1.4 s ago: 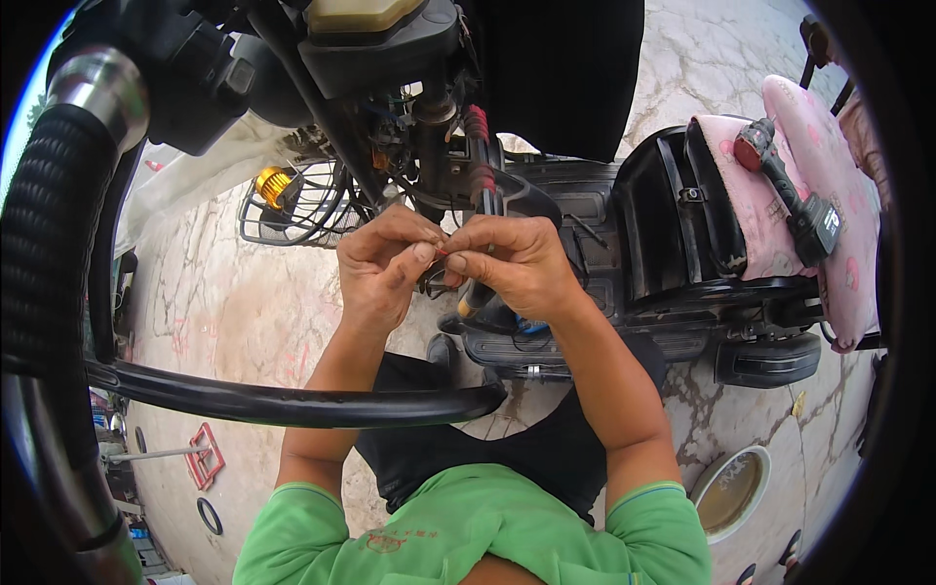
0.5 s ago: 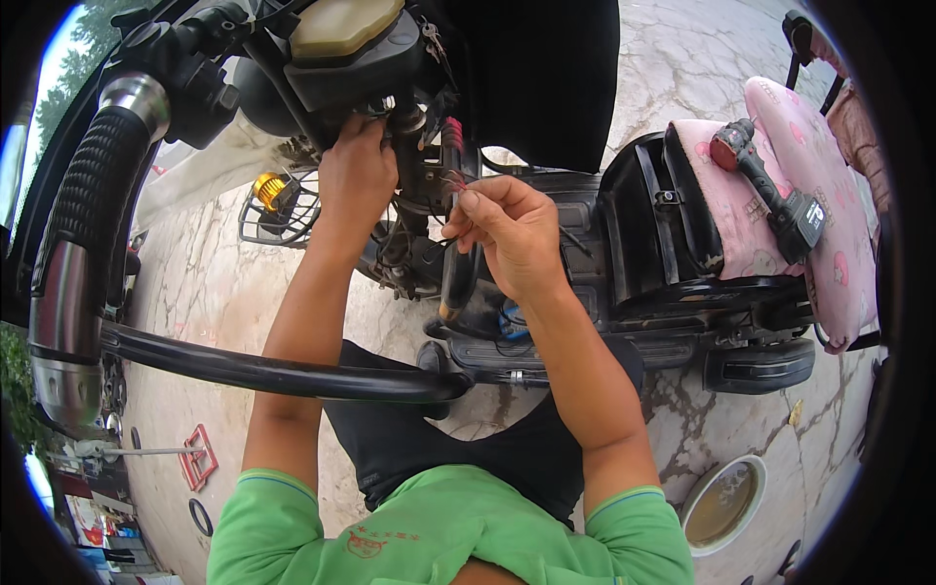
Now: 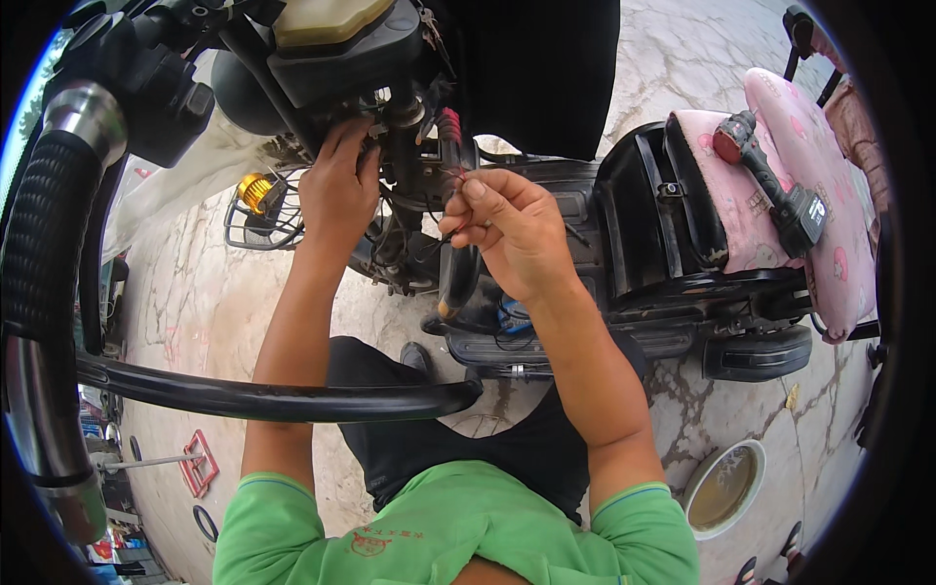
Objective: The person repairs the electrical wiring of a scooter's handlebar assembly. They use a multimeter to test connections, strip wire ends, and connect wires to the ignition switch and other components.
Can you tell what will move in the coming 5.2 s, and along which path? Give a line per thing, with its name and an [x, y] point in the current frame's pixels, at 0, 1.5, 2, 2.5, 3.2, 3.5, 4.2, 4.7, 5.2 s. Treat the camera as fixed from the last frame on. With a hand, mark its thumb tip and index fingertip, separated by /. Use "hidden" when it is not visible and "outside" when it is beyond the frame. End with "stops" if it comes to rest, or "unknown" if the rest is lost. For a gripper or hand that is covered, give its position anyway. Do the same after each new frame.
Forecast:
thin red and black wire pair: [458, 178] hidden hidden hidden hidden hidden [389, 171] [389, 217] [394, 212]
left hand: [374, 145]/[374, 123] [364, 152]/[363, 137] [366, 154]/[365, 135] [367, 156]/[368, 137] [367, 159]/[369, 139] [364, 158]/[371, 140] [377, 183]/[377, 161] [382, 228]/[379, 222] [374, 199]/[385, 210]
right hand: [476, 179]/[460, 182] [396, 155]/[399, 143] [396, 156]/[392, 140] [395, 158]/[393, 142] [390, 154]/[397, 148] [393, 160]/[394, 142] [410, 175]/[409, 163] [407, 223]/[402, 212] [412, 225]/[409, 214]

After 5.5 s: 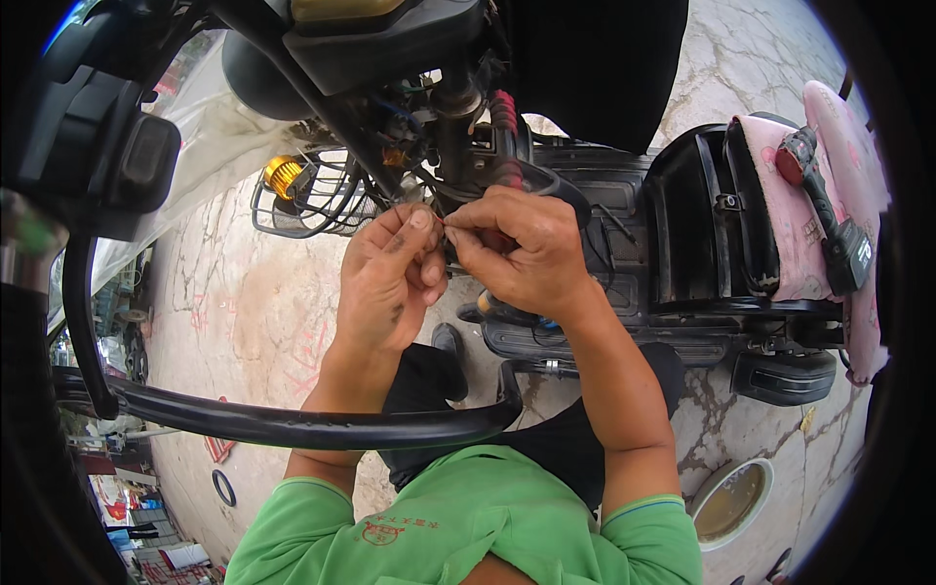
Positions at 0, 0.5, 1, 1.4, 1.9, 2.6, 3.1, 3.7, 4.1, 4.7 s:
thin red and black wire pair: [443, 224] [452, 227] [456, 243] [451, 239] [449, 237] [462, 206] [447, 220] [462, 204] stops
left hand: [418, 208]/[429, 220] [415, 238]/[432, 221] [437, 253]/[444, 231] [432, 248]/[440, 225] [415, 235]/[423, 221] [430, 239]/[442, 228] [427, 246]/[432, 242] [395, 242]/[419, 219] [425, 251]/[438, 221] [429, 256]/[435, 231]
right hand: [460, 235]/[461, 226] [469, 233]/[469, 228] [466, 244]/[467, 242] [462, 247]/[468, 241] [462, 244]/[461, 240] [484, 208]/[464, 220] [457, 229]/[453, 230] [466, 222]/[461, 224] stops

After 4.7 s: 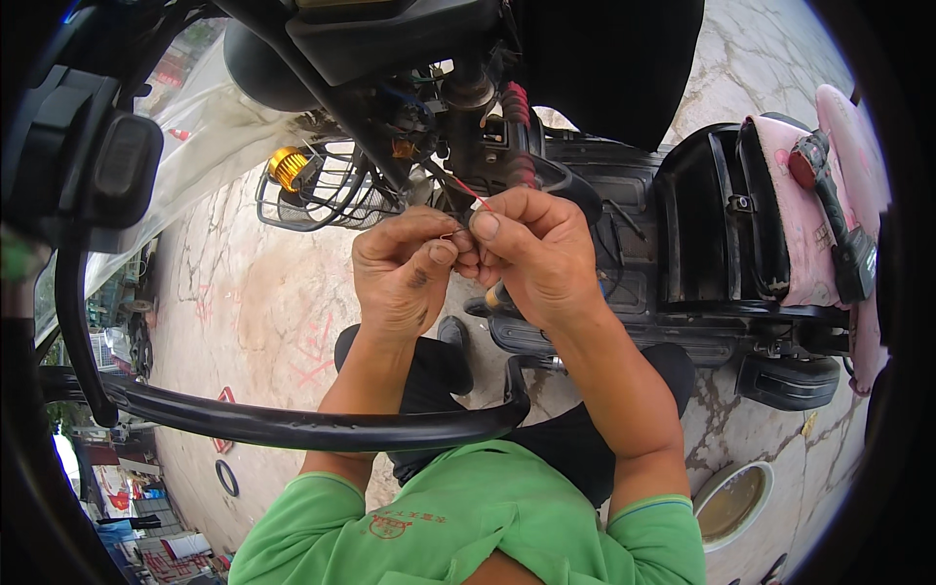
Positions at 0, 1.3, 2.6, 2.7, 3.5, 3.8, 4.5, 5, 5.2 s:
thin red and black wire pair: [478, 205] [475, 182] hidden hidden hidden hidden hidden hidden hidden
left hand: [438, 253]/[444, 228] [429, 209]/[428, 209] [419, 138]/[417, 115] [420, 138]/[417, 115] [420, 139]/[420, 116] stops
right hand: [479, 219]/[471, 224] [486, 195]/[471, 191] [461, 136]/[464, 131] [458, 136]/[462, 132] [452, 140]/[458, 134] [449, 139]/[456, 131] stops

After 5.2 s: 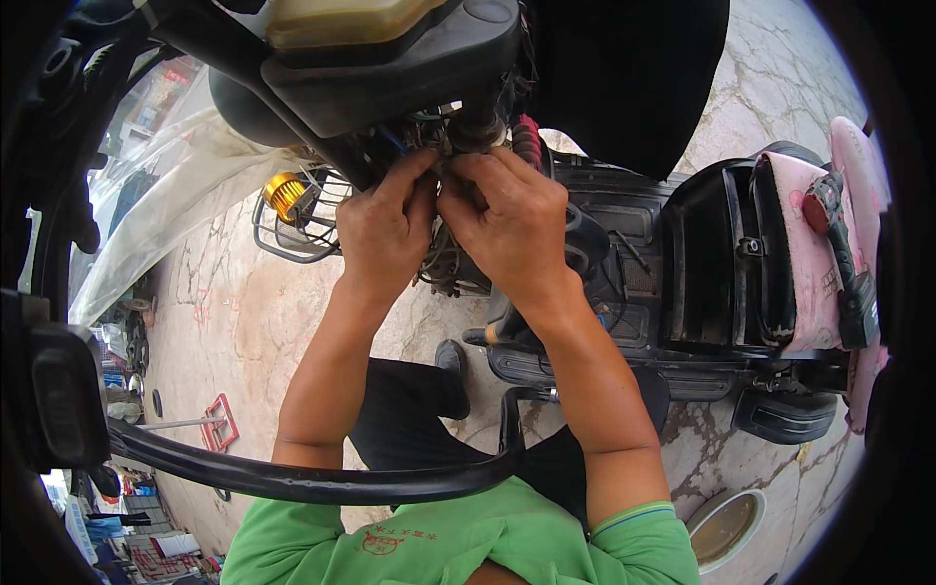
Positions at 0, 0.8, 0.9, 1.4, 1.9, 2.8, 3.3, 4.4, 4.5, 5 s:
thin red and black wire pair: hidden hidden hidden hidden hidden [463, 230] [476, 215] [500, 220] [509, 214] [520, 178]
left hand: [424, 180]/[429, 155] [424, 183]/[430, 157] [422, 181]/[428, 155] [422, 181]/[428, 153] [426, 178]/[426, 152] [432, 224]/[433, 220] [437, 222]/[435, 197] [463, 253]/[463, 247] [465, 251]/[467, 235] [432, 164]/[420, 130]
right hand: [458, 183]/[461, 167] [451, 184]/[460, 172] [450, 184]/[458, 173] [449, 193]/[457, 164] [471, 195]/[473, 183] [470, 244]/[465, 227] [480, 244]/[477, 246] [490, 257]/[491, 244] [495, 248]/[494, 238] [497, 198]/[499, 188]

